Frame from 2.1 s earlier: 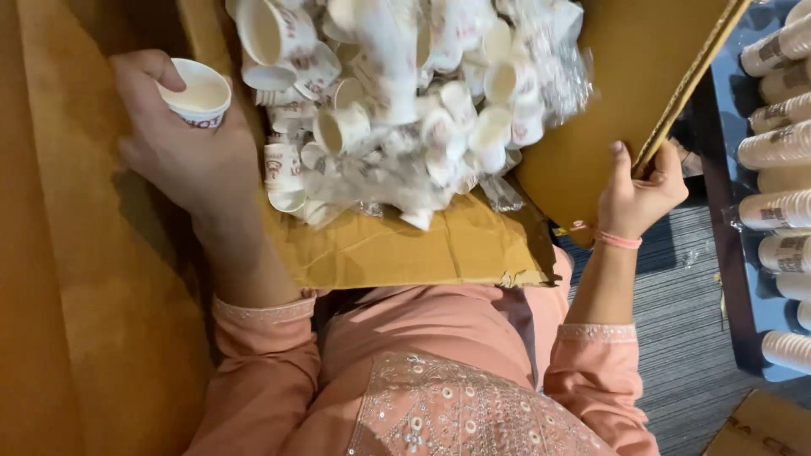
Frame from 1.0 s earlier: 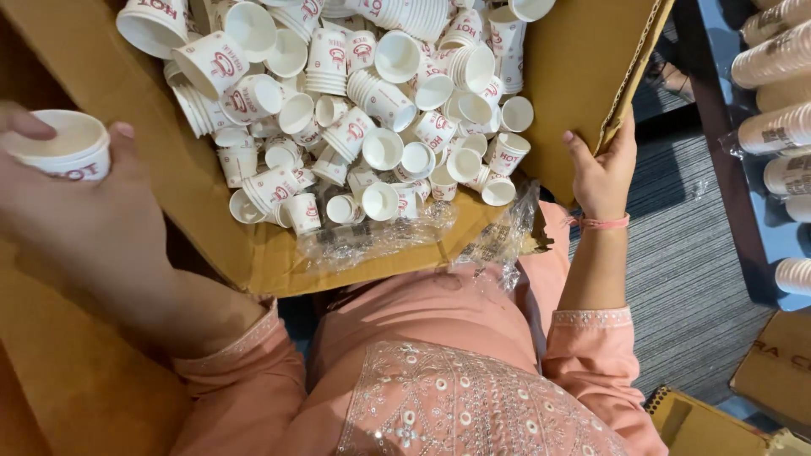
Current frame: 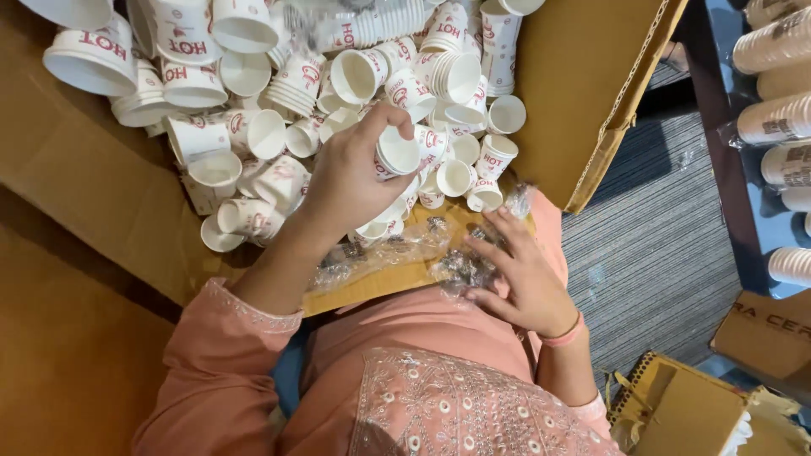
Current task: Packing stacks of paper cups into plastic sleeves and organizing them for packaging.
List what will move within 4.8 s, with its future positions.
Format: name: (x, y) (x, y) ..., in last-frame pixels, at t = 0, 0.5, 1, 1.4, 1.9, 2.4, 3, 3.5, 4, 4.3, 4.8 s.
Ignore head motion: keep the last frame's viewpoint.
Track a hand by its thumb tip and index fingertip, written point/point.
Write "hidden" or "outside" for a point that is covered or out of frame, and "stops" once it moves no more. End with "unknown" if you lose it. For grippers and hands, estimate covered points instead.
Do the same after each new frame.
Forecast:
tall stack of paper cups: (394, 155) (383, 150) (405, 185) (411, 183) (409, 230) (389, 179) (397, 191) (402, 182) (401, 179) (407, 189) (409, 188)
short stack of paper cups: hidden hidden hidden hidden hidden (487, 137) (428, 185) hidden hidden hidden hidden
stack of several paper cups: (452, 76) (452, 76) (452, 76) (452, 76) (452, 76) (452, 76) (452, 76) (452, 76) (492, 167) (455, 183) (449, 198)
crumpled clear plastic sleeve: (471, 260) (422, 219) hidden hidden hidden hidden hidden hidden hidden hidden hidden
left hand: (417, 171)/(401, 132) (410, 166)/(366, 108) (413, 210)/(426, 118) (438, 216)/(453, 140) (425, 272)/(422, 226) (426, 201)/(415, 146) (440, 216)/(430, 158) (441, 212)/(426, 162) (446, 201)/(420, 135) (453, 217)/(449, 142) (452, 215)/(440, 156)
right hand: (474, 291)/(474, 240) (450, 199)/(468, 142) (436, 202)/(436, 190) (494, 202)/(492, 197) (484, 179)/(467, 156) (503, 170)/(490, 155) (439, 208)/(443, 195) (457, 203)/(443, 182) (517, 175)/(512, 168) (466, 194)/(474, 176) (450, 212)/(456, 202)

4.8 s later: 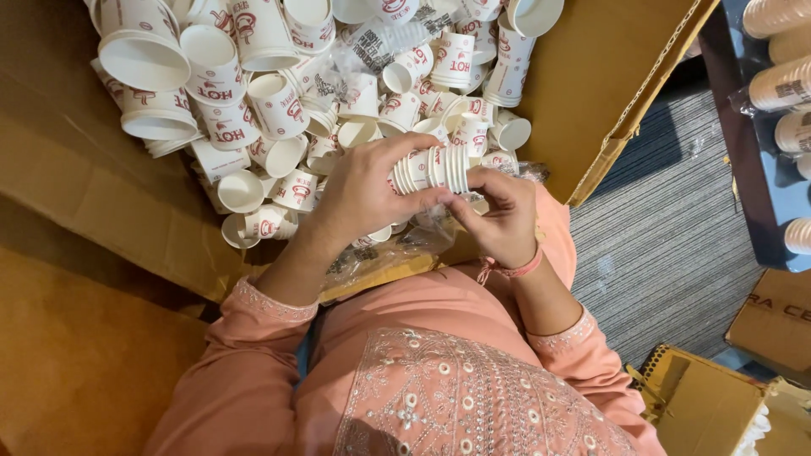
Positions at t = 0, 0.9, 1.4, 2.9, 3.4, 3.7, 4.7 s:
tall stack of paper cups: (405, 175) (408, 181) (410, 184) (409, 178) (408, 180) (417, 212) (420, 201)
stack of several paper cups: (441, 168) (458, 166) (447, 175) hidden hidden hidden hidden
small white paper cup: hidden hidden hidden (462, 136) (483, 144) (445, 211) hidden
left hand: (448, 198)/(434, 143) (447, 208)/(435, 148) (447, 215)/(438, 154) (440, 197)/(429, 146) (440, 201)/(427, 146) (443, 242)/(437, 155) (436, 221)/(435, 177)
right hand: (447, 199)/(452, 189) (481, 185)/(473, 173) (469, 193)/(462, 187) (452, 182)/(451, 144) (498, 145)/(489, 120) (451, 206)/(436, 186) (524, 162)/(540, 134)

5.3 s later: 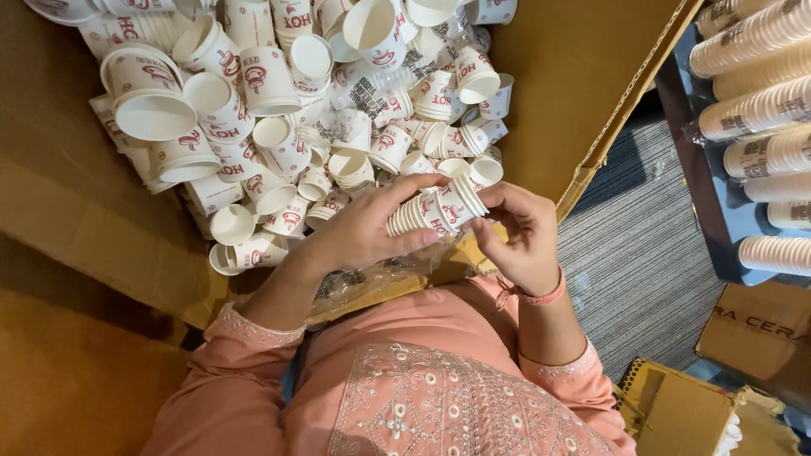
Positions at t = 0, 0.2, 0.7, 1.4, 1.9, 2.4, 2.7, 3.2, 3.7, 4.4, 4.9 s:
tall stack of paper cups: (405, 218) (404, 219) (403, 224) (406, 229) (411, 226) (405, 219) (408, 223) (404, 222) (404, 215) (414, 234) (402, 219)
short stack of paper cups: (474, 76) (474, 76) (474, 76) (474, 76) (474, 76) (481, 120) (464, 197) (461, 203) hidden hidden hidden
small white paper cup: hidden hidden hidden hidden hidden hidden hidden (476, 179) (476, 179) (454, 219) hidden
left hand: (435, 239)/(443, 179) (432, 238)/(437, 186) (432, 246)/(451, 185) (434, 254)/(452, 177) (427, 252)/(443, 196) (418, 245)/(423, 183) (423, 248)/(423, 174) (425, 248)/(437, 175) (418, 244)/(422, 176) (428, 270)/(433, 172) (416, 256)/(418, 180)
right hand: (473, 221)/(469, 209) (475, 223)/(466, 214) (467, 233)/(476, 219) (475, 225)/(475, 216) (489, 231)/(447, 212) (483, 140)/(491, 120) (486, 203)/(495, 175) (469, 219)/(478, 207) (493, 192)/(489, 156) (443, 212)/(438, 197) (458, 166)/(466, 108)

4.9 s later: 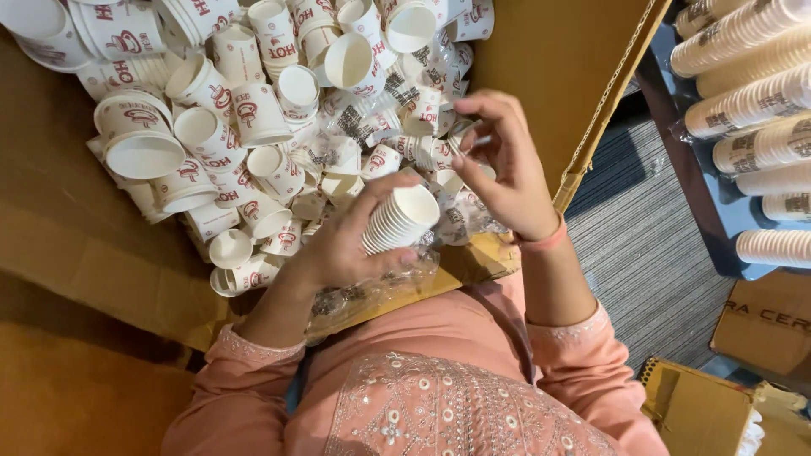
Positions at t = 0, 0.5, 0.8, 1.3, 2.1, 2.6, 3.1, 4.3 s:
tall stack of paper cups: (398, 222) (390, 213) (391, 201) (402, 215) (402, 232) (382, 231) (338, 202) (357, 203)
short stack of paper cups: hidden (478, 32) (457, 142) (448, 174) hidden hidden hidden hidden
white paper cup with red print: (352, 65) (352, 65) (352, 65) (352, 65) (352, 65) (397, 201) hidden hidden
left hand: (414, 260)/(413, 181) (412, 239)/(394, 167) (413, 227)/(393, 152) (420, 244)/(419, 168) (417, 262)/(415, 201) (402, 263)/(390, 166) (352, 207)/(285, 141) (380, 218)/(335, 145)
right hand: (454, 166)/(460, 107) (459, 111)/(454, 55) (489, 160)/(502, 126) (455, 199)/(462, 176) (396, 130)/(372, 93) (425, 205)/(418, 202) (385, 295)/(402, 206) (403, 229)/(394, 195)

